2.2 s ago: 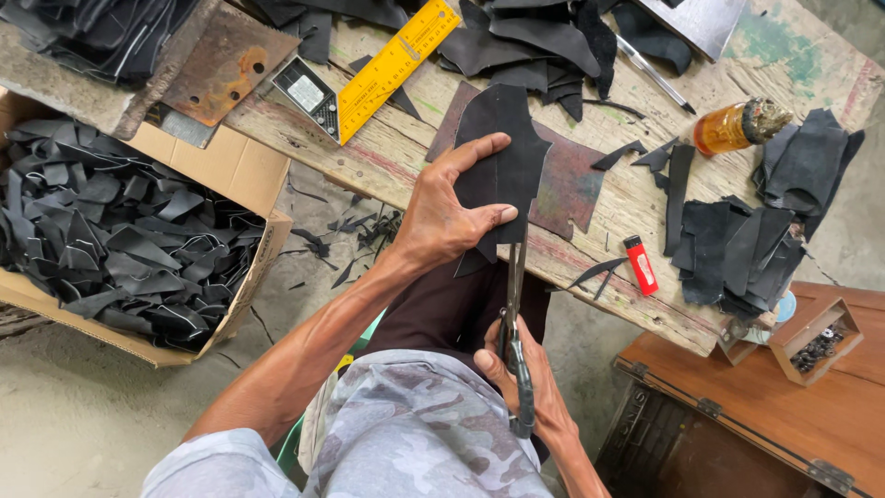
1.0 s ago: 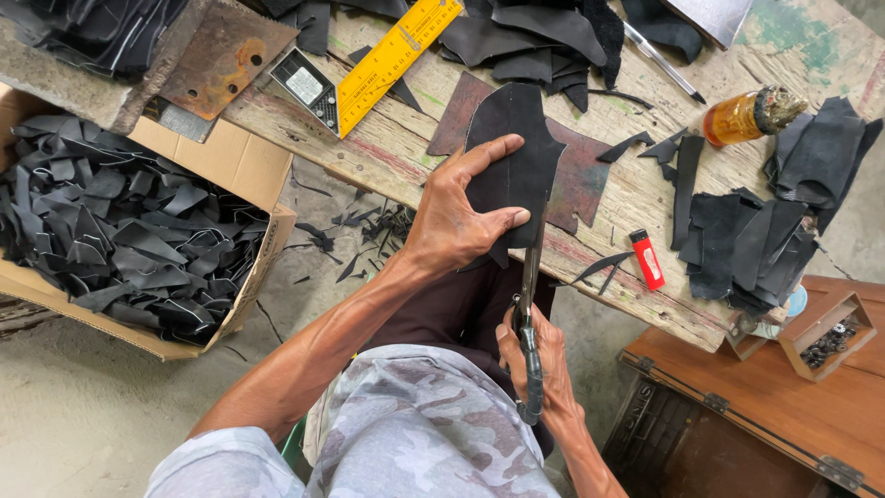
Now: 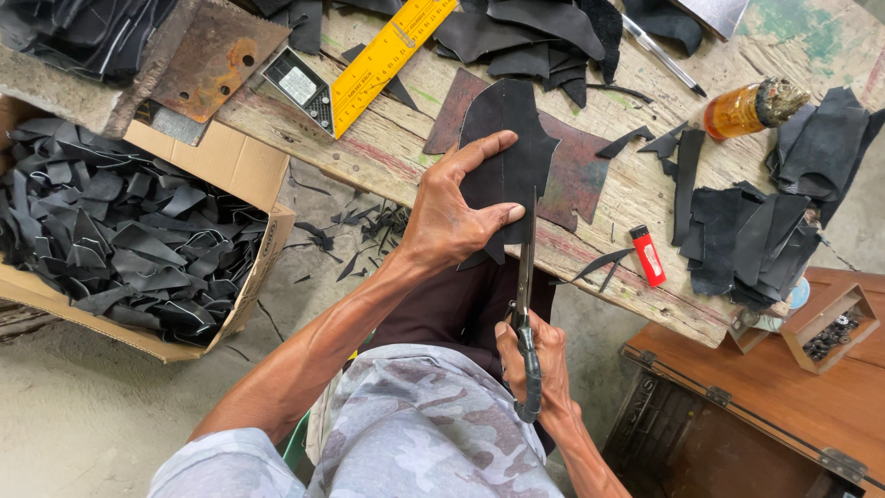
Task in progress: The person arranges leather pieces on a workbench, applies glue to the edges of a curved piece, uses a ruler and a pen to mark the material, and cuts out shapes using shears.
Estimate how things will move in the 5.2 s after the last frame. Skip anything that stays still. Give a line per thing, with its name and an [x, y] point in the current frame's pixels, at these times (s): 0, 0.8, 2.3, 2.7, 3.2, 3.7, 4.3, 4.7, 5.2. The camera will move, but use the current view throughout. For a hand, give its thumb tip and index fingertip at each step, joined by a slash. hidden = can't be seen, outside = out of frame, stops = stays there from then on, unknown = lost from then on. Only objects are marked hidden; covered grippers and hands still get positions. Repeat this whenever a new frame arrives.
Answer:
large black-handled shears: [523, 315] [529, 311] [538, 317] [542, 318] [541, 320] [544, 331] stops
half-round black leather piece: [505, 163] [511, 196] [518, 224] [519, 226] [517, 229] [515, 245] stops
left hand: [519, 213]/[511, 136] [519, 229]/[523, 156] [529, 242]/[541, 186] [532, 251]/[545, 175] [530, 252]/[542, 179] [531, 260]/[542, 197] [537, 269]/[545, 197] stops
right hand: [502, 325]/[514, 347] [493, 318]/[509, 332] [500, 325]/[509, 333] [512, 330]/[514, 331] [510, 329]/[513, 346] [511, 328]/[510, 341] [521, 336]/[515, 338] stops

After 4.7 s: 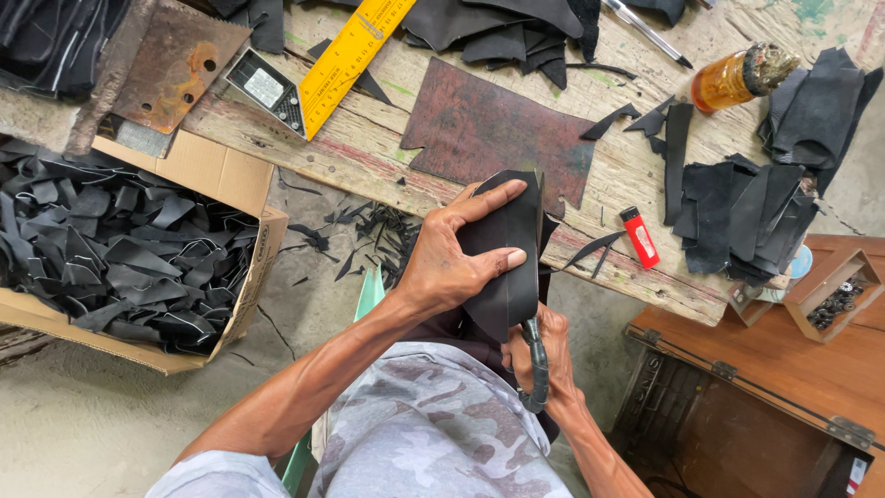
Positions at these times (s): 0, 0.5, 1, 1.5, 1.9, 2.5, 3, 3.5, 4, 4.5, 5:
large black-handled shears: [531, 324] [529, 326] [520, 334] [667, 286] [694, 175] [667, 156] stops
half-round black leather piece: [505, 242] [502, 241] [500, 253] [503, 144] [502, 128] [502, 128] [499, 136] [513, 158] stops
left hand: [520, 259]/[521, 184] [517, 262]/[523, 186] [516, 273]/[525, 200] [493, 133]/[470, 62] [529, 260]/[545, 246] [424, 297]/[442, 289] [471, 110]/[498, 77] [491, 134]/[498, 118] [492, 123]/[504, 121] [474, 100]/[488, 96] [462, 109]/[470, 90]
right hand: [517, 328]/[509, 332] [512, 325]/[509, 334] [498, 328]/[495, 337] [626, 292]/[663, 312] [672, 195]/[720, 196] [656, 183]/[677, 164] [601, 185]/[613, 161] [549, 205]/[578, 159] [539, 207]/[579, 159] [539, 208]/[575, 164] [537, 205]/[574, 166]

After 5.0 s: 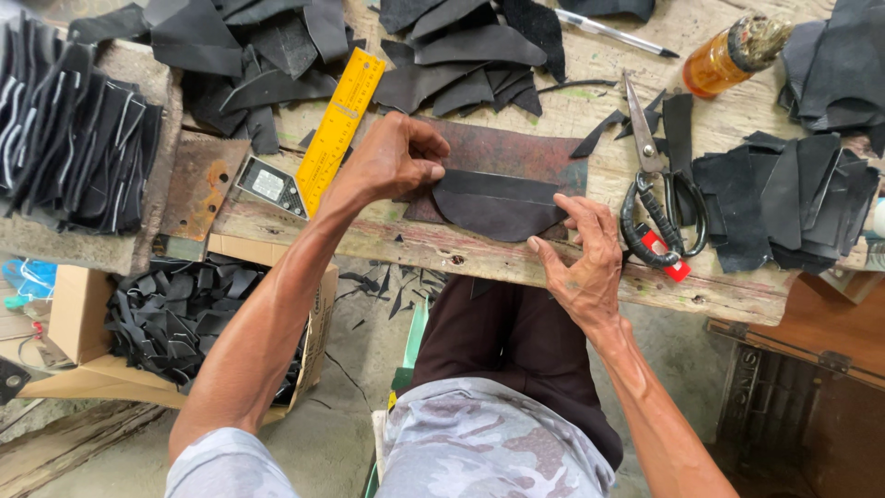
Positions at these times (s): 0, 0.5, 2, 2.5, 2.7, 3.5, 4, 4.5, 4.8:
half-round black leather piece: [499, 203] [493, 196] [478, 195] stops
long tapered black leather piece: hidden hidden outside outside outside outside outside [500, 92] [490, 156]
curved black leather piece: [480, 46] [480, 46] [496, 45] [521, 137] [510, 145] [496, 69] stops
left hand: [439, 170]/[445, 149] [438, 167]/[442, 146] [468, 68]/[454, 19] [481, 126]/[486, 112] [477, 140]/[477, 129] [354, 19]/outside [376, 19]/outside [468, 109]/[475, 96] [452, 147]/[453, 117]
right hand: [533, 241]/[558, 197] [531, 230]/[540, 200] [527, 228]/[496, 197] [524, 235]/[496, 205] [521, 228]/[491, 199] [521, 224]/[489, 196] [519, 223]/[489, 196] [514, 235]/[485, 206] [515, 235]/[488, 204]

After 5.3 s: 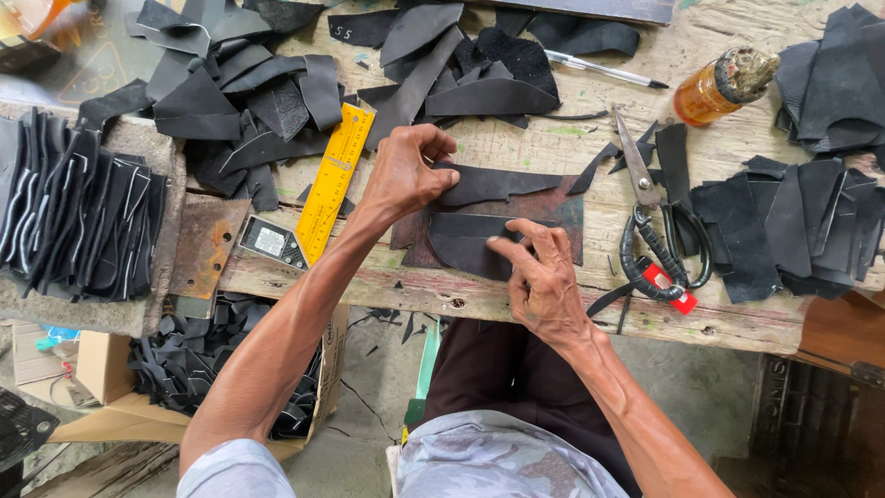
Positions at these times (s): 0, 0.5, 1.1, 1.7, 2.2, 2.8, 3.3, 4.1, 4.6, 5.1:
long tapered black leather piece: [492, 184] [496, 183] [496, 183] [496, 183] [496, 183] [532, 253] [519, 306] [513, 306] [526, 310] [520, 304]
left hand: [455, 174]/[451, 147] [419, 168]/[423, 131] [444, 204]/[447, 139] [444, 201]/[450, 141] [455, 185]/[453, 139] [498, 273]/[500, 239] [502, 336]/[502, 287] [509, 339]/[493, 285] [510, 352]/[497, 295] [506, 342]/[497, 285]
right hand: [526, 268]/[498, 240] [527, 268]/[498, 241] [526, 270]/[499, 242] [526, 276]/[503, 240] [528, 270]/[512, 245] [568, 251]/[564, 223] [541, 278]/[537, 266] [530, 334]/[533, 319] [543, 327]/[547, 325] [568, 314]/[590, 298]

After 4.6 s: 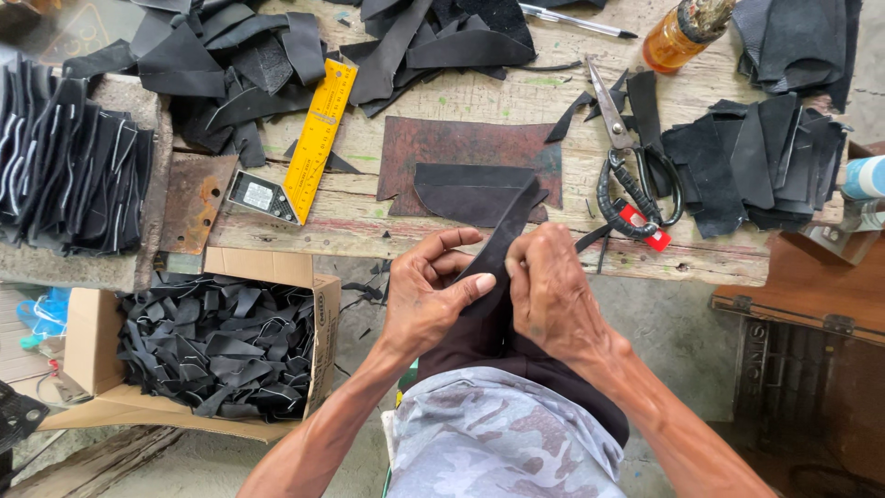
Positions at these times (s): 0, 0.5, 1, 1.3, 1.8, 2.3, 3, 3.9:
long tapered black leather piece: [503, 242] [500, 242] [514, 223] [506, 234] [511, 234] [502, 230] [532, 198] [495, 172]
yellow try square ruler: [315, 140] [315, 140] [315, 140] [315, 140] [315, 140] [315, 140] [313, 132] [451, 177]
left hand: [489, 283]/[477, 233] [486, 275]/[476, 226] [460, 244]/[451, 216] [457, 233]/[455, 207] [461, 238]/[457, 195] [339, 168]/[298, 135] [320, 164]/[283, 144] [438, 202]/[439, 144]
right hand: [519, 253]/[522, 250] [543, 244]/[564, 228] [553, 202]/[560, 160] [550, 225]/[549, 202] [555, 239]/[559, 213] [510, 265]/[508, 224] [537, 224]/[556, 179] [510, 207]/[510, 169]

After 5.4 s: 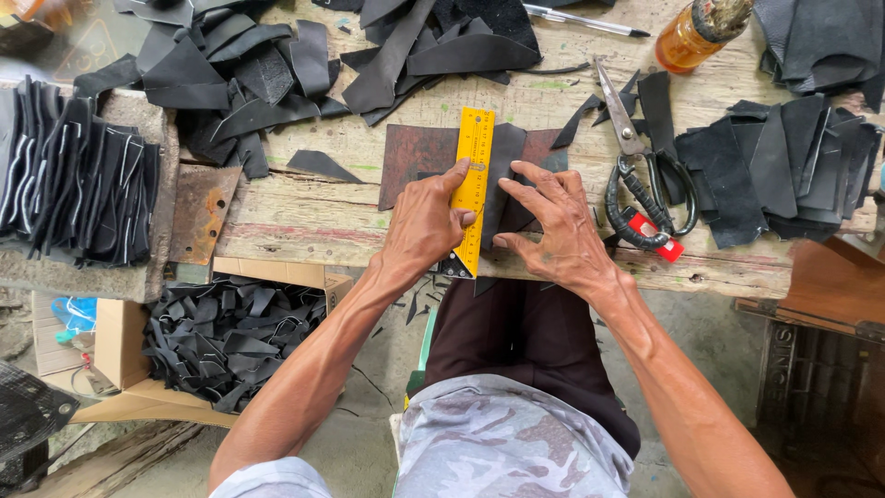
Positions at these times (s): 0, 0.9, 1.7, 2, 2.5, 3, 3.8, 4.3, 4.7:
clear ballpoint pen: [586, 21] [586, 21] [586, 21] [586, 21] [586, 21] [584, 1] [552, 163] [592, 186] [554, 159]
right hand: [500, 247]/[504, 181] [502, 243]/[508, 182] [500, 246]/[505, 184] [499, 244]/[502, 183] [621, 59]/[613, 47] [631, 25]/[624, 23] [523, 212]/[530, 197] [539, 195]/[550, 185] [534, 141]/[532, 139]

